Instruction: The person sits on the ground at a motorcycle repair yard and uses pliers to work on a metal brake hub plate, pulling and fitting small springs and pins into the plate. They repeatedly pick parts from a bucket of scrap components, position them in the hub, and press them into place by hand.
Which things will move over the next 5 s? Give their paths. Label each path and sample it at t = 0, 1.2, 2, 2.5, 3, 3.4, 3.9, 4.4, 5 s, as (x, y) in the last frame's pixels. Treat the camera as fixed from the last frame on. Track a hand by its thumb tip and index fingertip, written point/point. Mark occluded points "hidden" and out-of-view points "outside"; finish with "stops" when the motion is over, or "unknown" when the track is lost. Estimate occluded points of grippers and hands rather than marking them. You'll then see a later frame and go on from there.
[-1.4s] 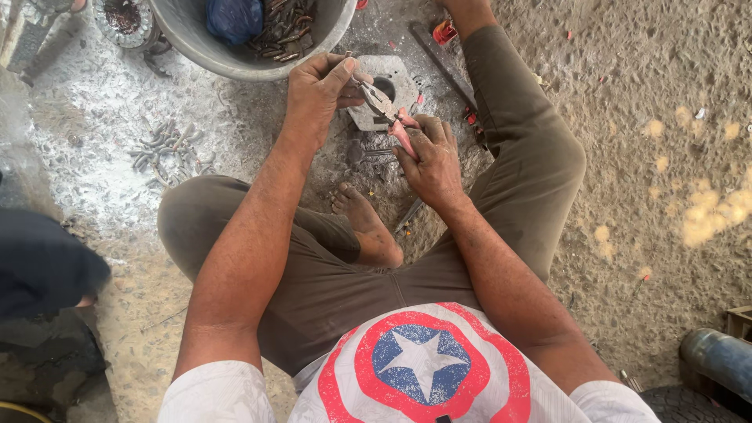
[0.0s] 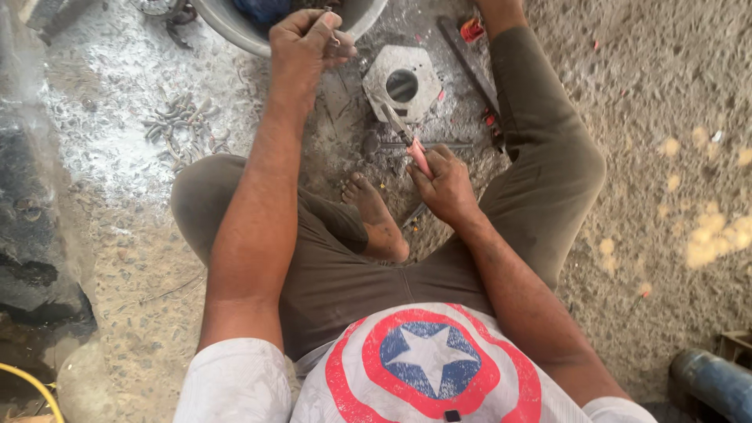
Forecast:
pliers with pink handles: (409, 140) (417, 117) (414, 128) (428, 121) (427, 118) (414, 127) (418, 130) (457, 102) (415, 134)
thin metal pin: (331, 36) (379, 73) (387, 63) (393, 57) (391, 55) (371, 39) (370, 35) (396, 63) (367, 50)
left hand: (327, 16)/(334, 20) (381, 57)/(383, 64) (391, 57)/(388, 51) (394, 47)/(394, 48) (391, 42)/(394, 46) (371, 24)/(378, 27) (382, 40)/(387, 28) (405, 68)/(406, 57) (316, 79)/(313, 64)
right hand: (410, 170)/(424, 172) (417, 143)/(427, 128) (409, 151)/(418, 147) (415, 147)/(426, 152) (418, 146)/(425, 141) (410, 152)/(420, 155) (411, 155)/(420, 151) (440, 121)/(453, 117) (399, 139)/(399, 133)

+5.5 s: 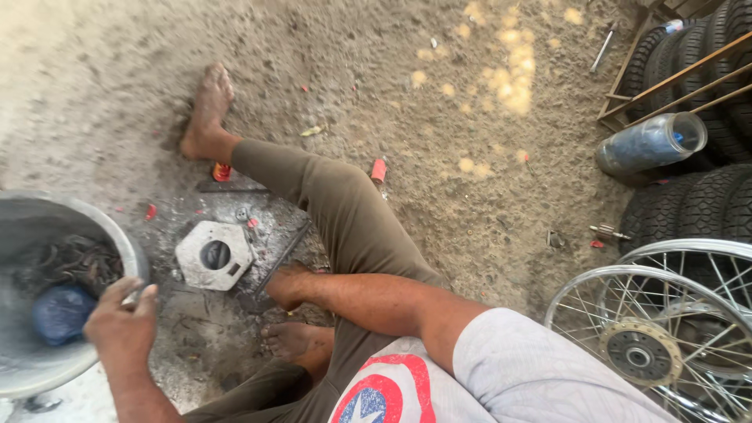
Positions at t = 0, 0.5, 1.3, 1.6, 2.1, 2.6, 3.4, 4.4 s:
pliers with pink handles: (274, 297) (303, 304) (303, 304) (303, 304) (303, 304) (303, 304) (303, 304) hidden
left hand: (149, 291)/(132, 284) (155, 283)/(142, 264) (180, 276)/(160, 253) (190, 280)/(169, 256) (202, 280)/(178, 258) (220, 283)/(206, 262) (271, 290)/(261, 268) (279, 325)/(276, 311)
right hand: (285, 305)/(283, 296) (446, 80)/(482, 94) (319, 254)/(318, 238) (396, 234)/(396, 220) (437, 245)/(440, 228) (342, 288)/(334, 261) (286, 267)/(274, 236) (304, 322)/(280, 318)

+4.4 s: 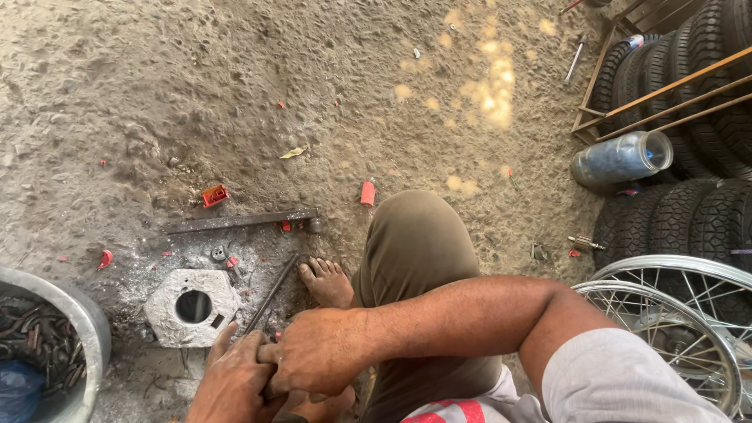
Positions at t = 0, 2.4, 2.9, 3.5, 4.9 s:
small curved metal valve stem: hidden hidden hidden outside (149, 297)
left hand: (283, 392)/(276, 375) outside outside outside (152, 296)/(143, 290)
right hand: (317, 394)/(287, 392) (346, 241)/(319, 220) (332, 253)/(306, 231) (317, 262)/(291, 236) (149, 295)/(144, 288)

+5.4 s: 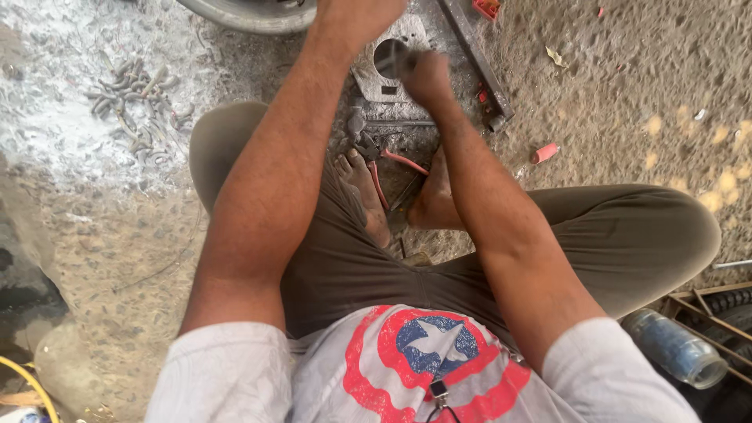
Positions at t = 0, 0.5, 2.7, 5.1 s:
right hand: (399, 45)/(399, 45) (398, 62)/(401, 61) (402, 64)/(403, 66) (375, 145)/(397, 116)

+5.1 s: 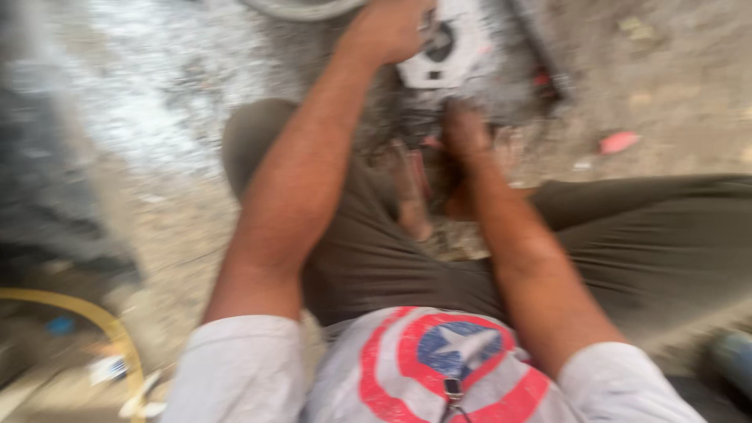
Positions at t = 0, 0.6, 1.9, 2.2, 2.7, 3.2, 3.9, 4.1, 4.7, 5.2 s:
small metal hammer: (437, 121) (444, 107) (436, 41) (424, 64) (418, 64) (411, 73) (433, 58) (428, 52) (423, 47) (419, 62)
left hand: (439, 27)/(440, 20) (389, 6)/(397, 10) (385, 36)/(387, 35) (384, 36)/(386, 31) (386, 47)/(389, 30) (391, 41)/(388, 29) (399, 44)/(396, 39) (404, 42)/(396, 39) (396, 47)/(392, 33) (395, 48)/(390, 31)
right hand: (420, 136)/(445, 106) (456, 126)/(476, 140) (433, 63)/(436, 85) (426, 72)/(432, 90) (422, 78)/(430, 94) (414, 85)/(424, 95) (429, 77)/(435, 100) (426, 75)/(434, 97) (425, 70)/(431, 90) (423, 79)/(433, 99)

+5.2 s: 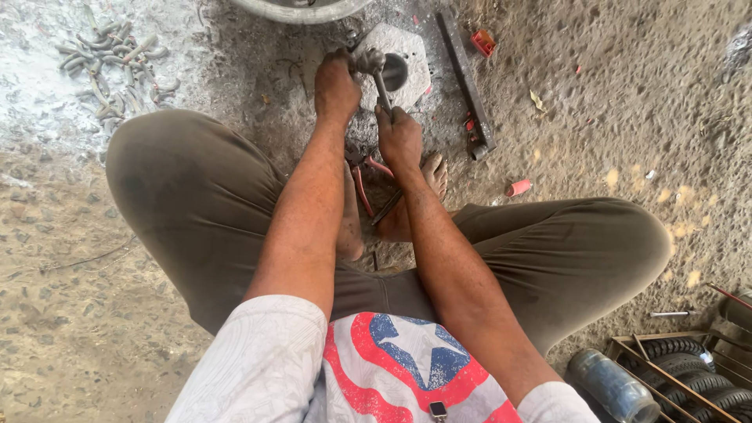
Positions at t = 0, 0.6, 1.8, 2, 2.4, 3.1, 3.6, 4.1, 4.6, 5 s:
small metal hammer: (380, 85) (391, 75) (372, 153) (388, 151) stops
small curved metal valve stem: (353, 47) (353, 46) (385, 64) (401, 78) hidden hidden hidden hidden (404, 68) (401, 73)
left hand: (356, 67)/(354, 50) (360, 76)/(353, 68) (394, 67)/(386, 59) (406, 78)/(398, 69) (400, 79)/(399, 68) outside (434, 2)/outside outside outside outside
right hand: (378, 102)/(384, 122) (383, 93)/(385, 113) (375, 138)/(386, 137) (396, 89)/(406, 77) (393, 73)/(394, 72) (415, 71)/(426, 68) (395, 64)/(404, 65) (396, 77)/(398, 75) stops

